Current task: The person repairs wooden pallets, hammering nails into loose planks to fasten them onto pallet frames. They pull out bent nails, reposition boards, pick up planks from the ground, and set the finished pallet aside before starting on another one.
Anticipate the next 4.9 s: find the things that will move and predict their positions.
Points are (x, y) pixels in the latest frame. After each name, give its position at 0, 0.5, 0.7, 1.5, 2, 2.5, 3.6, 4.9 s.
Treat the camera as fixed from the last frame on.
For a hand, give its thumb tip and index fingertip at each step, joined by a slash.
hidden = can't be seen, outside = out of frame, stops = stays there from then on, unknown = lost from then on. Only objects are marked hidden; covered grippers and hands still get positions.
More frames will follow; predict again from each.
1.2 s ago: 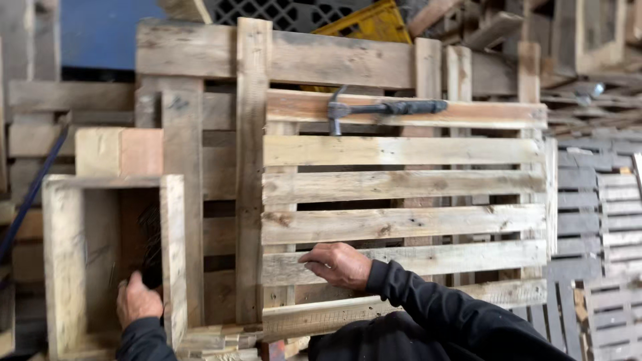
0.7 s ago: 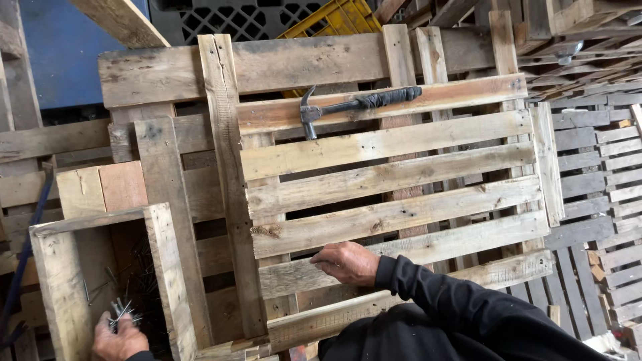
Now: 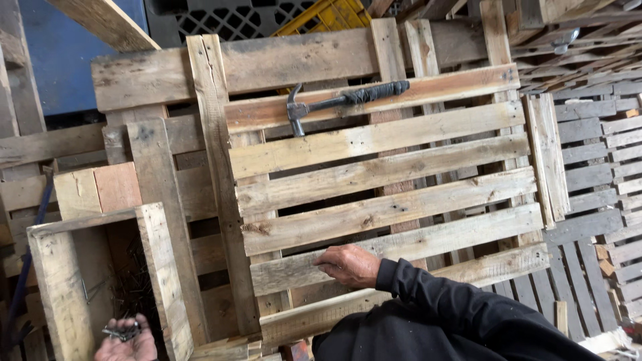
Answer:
handful of metal nails: (122, 331) (127, 325) (137, 307) (92, 330) (106, 353) (308, 334) (387, 257) (421, 224)
left hand: (106, 327)/(106, 315) (94, 316)/(101, 313) (102, 305)/(114, 298) (55, 341)/(79, 320) outside (281, 340)/(286, 329) (341, 247)/(373, 250) (417, 201)/(423, 201)
right hand: (322, 270)/(315, 264) (312, 256)/(305, 250) (310, 253)/(305, 249) (313, 253)/(307, 247) (323, 266)/(315, 260) (382, 274)/(372, 268) (404, 260)/(402, 250) (446, 202)/(444, 205)

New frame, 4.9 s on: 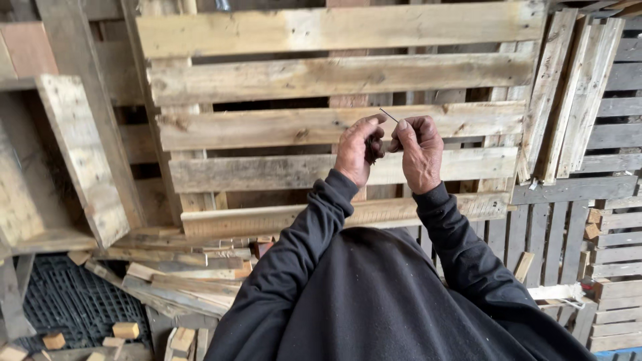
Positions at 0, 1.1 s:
left hand: (373, 120)/(382, 121) (373, 76)/(359, 72)
right hand: (403, 125)/(402, 129) (365, 45)/(384, 15)

